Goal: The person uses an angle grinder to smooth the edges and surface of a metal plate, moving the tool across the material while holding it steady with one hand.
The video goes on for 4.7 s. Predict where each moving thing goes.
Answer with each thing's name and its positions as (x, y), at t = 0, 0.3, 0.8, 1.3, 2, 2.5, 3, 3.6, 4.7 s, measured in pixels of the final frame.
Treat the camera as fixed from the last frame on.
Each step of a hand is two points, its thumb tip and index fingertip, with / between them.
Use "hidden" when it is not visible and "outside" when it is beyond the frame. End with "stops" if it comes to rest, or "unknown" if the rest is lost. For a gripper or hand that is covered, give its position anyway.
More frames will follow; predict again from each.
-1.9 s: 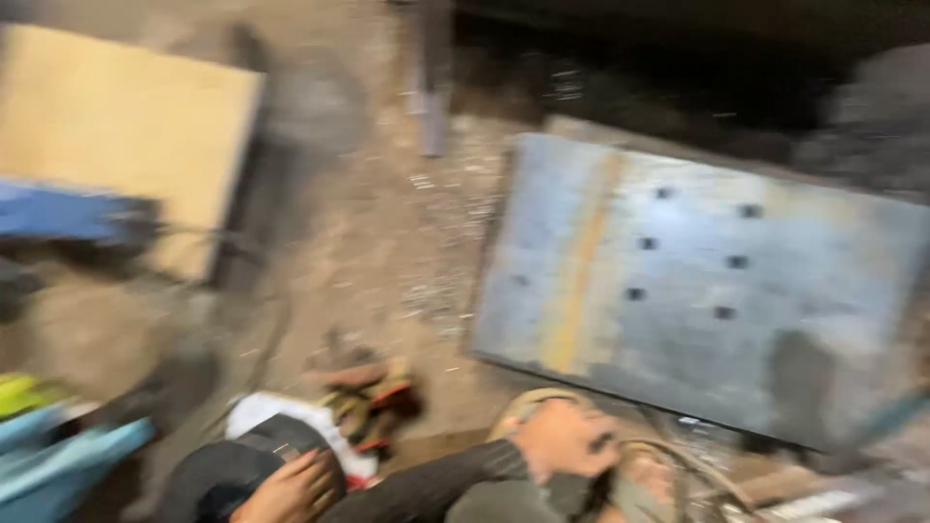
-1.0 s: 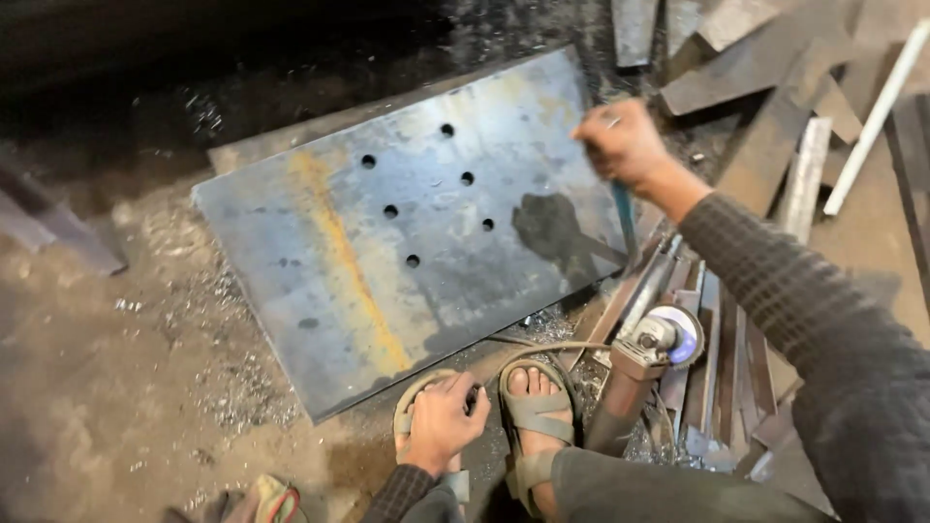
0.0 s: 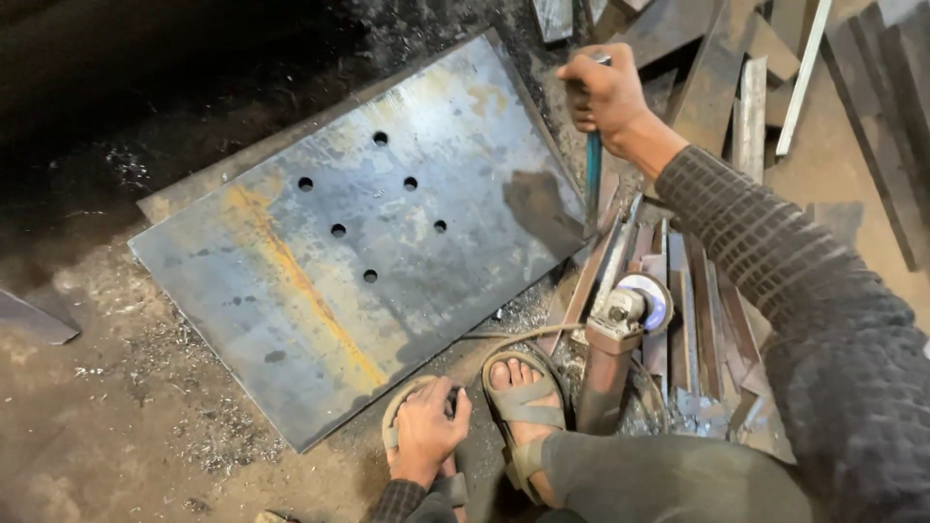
blue steel chisel: (594, 155) (590, 120) (591, 125) (596, 155) (590, 153) (569, 153) (530, 277) (520, 324) (554, 259)
right hand: (559, 72)/(581, 91) (571, 32)/(595, 64) (568, 44)/(579, 66) (571, 76)/(582, 85) (554, 90)/(574, 113) (527, 109)/(536, 121) (474, 335)/(487, 328) (480, 387)/(492, 374) (502, 339)/(500, 323)

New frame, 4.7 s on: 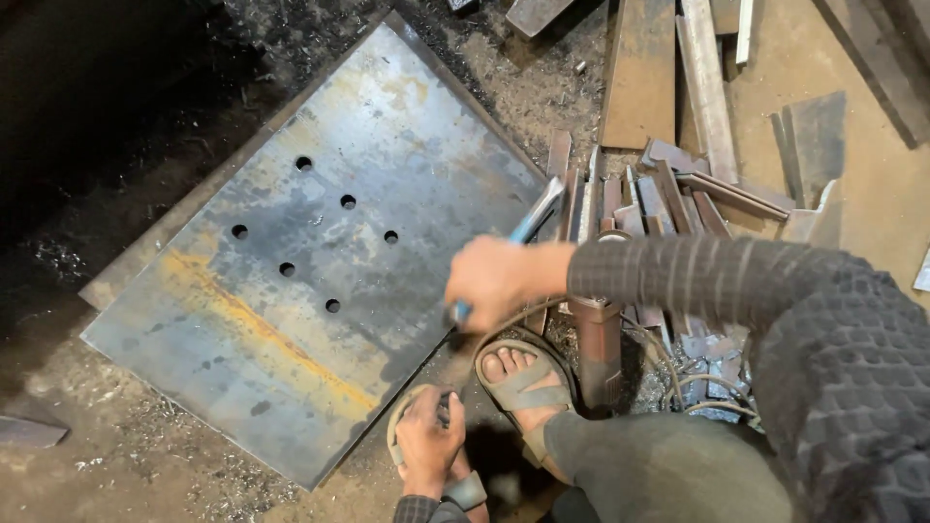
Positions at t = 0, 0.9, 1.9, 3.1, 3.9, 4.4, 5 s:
blue steel chisel: (517, 240) (520, 218) (503, 274) (510, 258) (502, 230) (485, 272) (446, 166)
right hand: (479, 334)/(475, 317) (489, 296)/(497, 284) (499, 367)/(492, 344) (481, 332)/(492, 319) (467, 310)/(472, 295) (472, 343)/(474, 322) (410, 247)/(409, 235)

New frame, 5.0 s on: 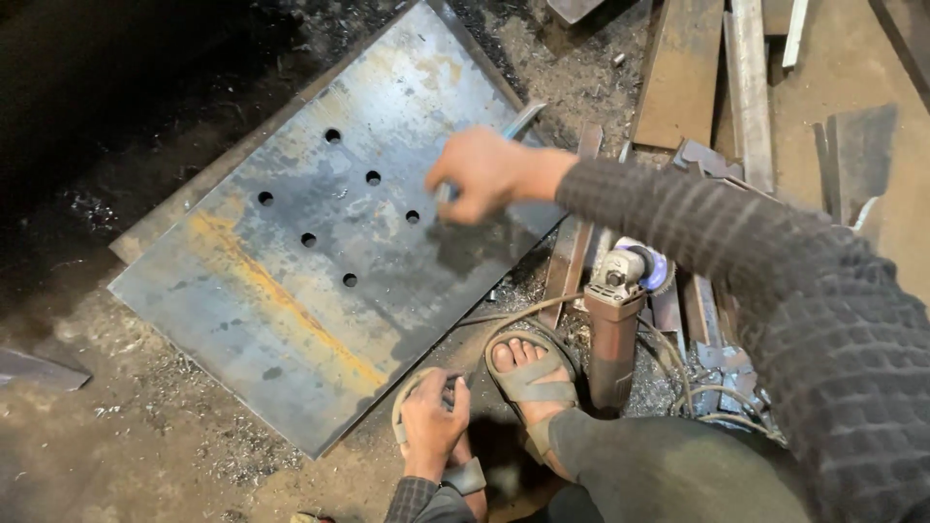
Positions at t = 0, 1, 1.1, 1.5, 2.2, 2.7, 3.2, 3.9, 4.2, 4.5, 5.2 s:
blue steel chisel: (497, 145) (457, 161) (453, 136) (354, 205) (440, 334) (245, 475) (209, 485) (213, 452) stops
corded angle grinder: (613, 312) (613, 312) (613, 312) (613, 312) (613, 312) (613, 312) (613, 312) (626, 329) (625, 324) (660, 316) (483, 303)
left hand: (460, 380)/(459, 375) (476, 388)/(467, 387) (475, 390)/(466, 386) (481, 388)/(472, 387) (442, 334)/(459, 345) (232, 452)/(243, 452) (233, 488)/outside (374, 403)/(365, 396) (455, 401)/(446, 389) (466, 405)/(465, 387) (525, 403)/(533, 362)
right hand: (449, 225)/(448, 213) (420, 267)/(415, 264) (404, 243)/(406, 239) (367, 321)/(366, 317) (491, 468)/(466, 458) (501, 367)/(499, 347) (676, 356)/(720, 318) (608, 353)/(662, 328) (606, 343)/(664, 332) (654, 328)/(680, 308) (523, 308)/(512, 244)

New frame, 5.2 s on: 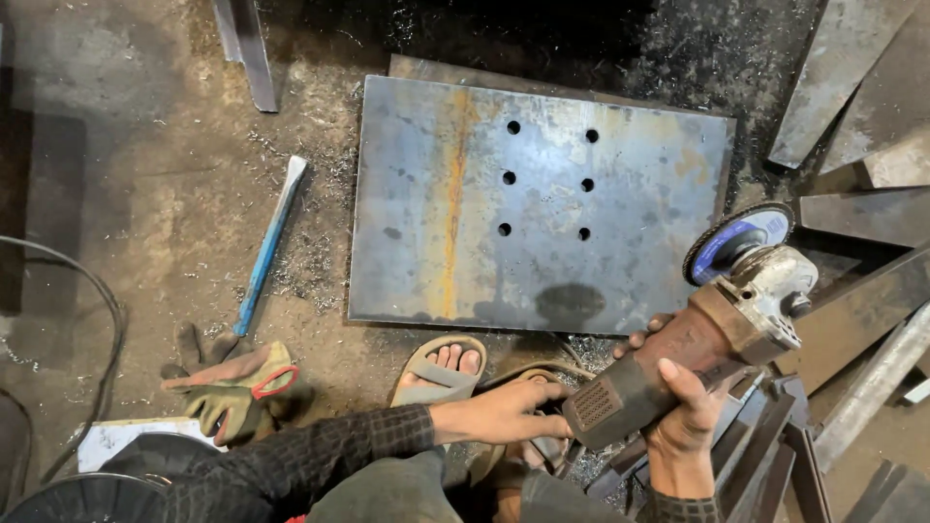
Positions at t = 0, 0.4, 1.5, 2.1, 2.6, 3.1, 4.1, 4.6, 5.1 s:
corded angle grinder: (700, 334) (698, 335) (662, 295) (632, 286) (619, 279) (606, 267) (619, 252) (616, 250) (626, 212)
left hand: (567, 433)/(580, 410) (565, 420)/(580, 393) (565, 406)/(571, 401) (528, 415)/(531, 400) (489, 420)/(496, 401) (491, 418)/(494, 398) (490, 413)/(489, 398) (493, 411)/(493, 397) (494, 410)/(499, 396)
right hand: (663, 363)/(681, 314) (654, 359)/(677, 310) (626, 308)/(636, 295) (606, 295)/(609, 299) (603, 299)/(608, 303) (587, 301)/(601, 298) (602, 288)/(617, 285) (596, 291)/(610, 285) (607, 236)/(612, 242)

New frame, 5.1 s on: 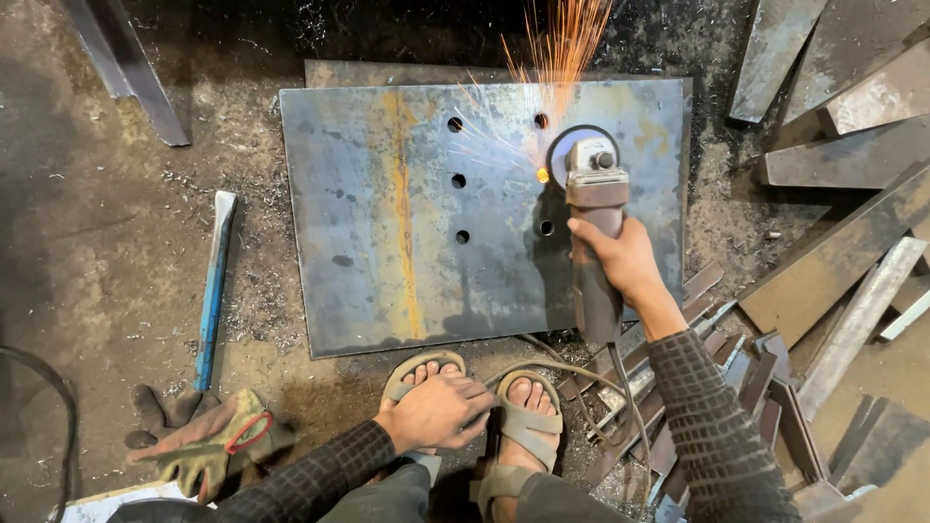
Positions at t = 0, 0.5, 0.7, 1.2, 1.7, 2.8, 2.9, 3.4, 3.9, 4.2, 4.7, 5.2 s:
corded angle grinder: (596, 225) (593, 227) (583, 229) (586, 180) (578, 179) (574, 189) (569, 188) (566, 221) (568, 215) (620, 155) (527, 128) (612, 128)
left hand: (483, 420)/(486, 404) (482, 420)/(486, 403) (483, 419)/(486, 403) (482, 419)/(486, 403) (484, 420)/(488, 402) (483, 420)/(484, 406) (483, 421)/(486, 407) (569, 360)/(538, 296) (579, 319)/(542, 280) (540, 344)/(539, 315) (446, 385)/(444, 375) (439, 377)/(444, 367)
right hand: (578, 226)/(584, 228) (573, 228)/(580, 232) (564, 231)/(573, 232) (568, 180)/(574, 184) (559, 179)/(569, 180) (556, 187)/(566, 188) (550, 188)/(561, 184) (550, 215)/(552, 222) (557, 207)/(569, 211) (608, 135)/(606, 147) (507, 116)/(541, 127) (599, 103)/(601, 118)

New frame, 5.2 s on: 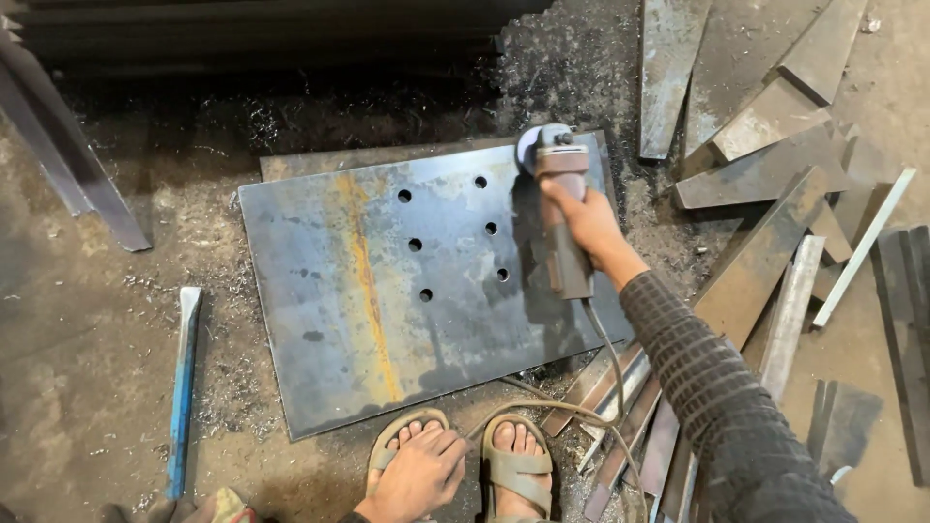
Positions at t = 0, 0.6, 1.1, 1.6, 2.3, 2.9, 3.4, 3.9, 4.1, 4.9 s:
corded angle grinder: (562, 203) (520, 207) (524, 204) (617, 191) (643, 270) (570, 209) (584, 210) (393, 264) (404, 274) (406, 242)
left hand: (461, 462)/(463, 450) (460, 463)/(464, 448) (464, 460)/(462, 450) (462, 461)/(467, 446) (488, 424)/(484, 410) (573, 227)/(534, 233) (577, 243)/(563, 253) (402, 310)/(432, 299) (404, 312)/(436, 303) (403, 283)/(443, 291)
right hand: (546, 187)/(552, 198) (504, 194)/(521, 200) (504, 194)/(525, 200) (606, 172)/(610, 185) (631, 255)/(626, 267) (569, 192)/(564, 204) (565, 197)/(571, 212) (370, 269)/(406, 258) (380, 274)/(407, 267) (391, 225)/(414, 224)

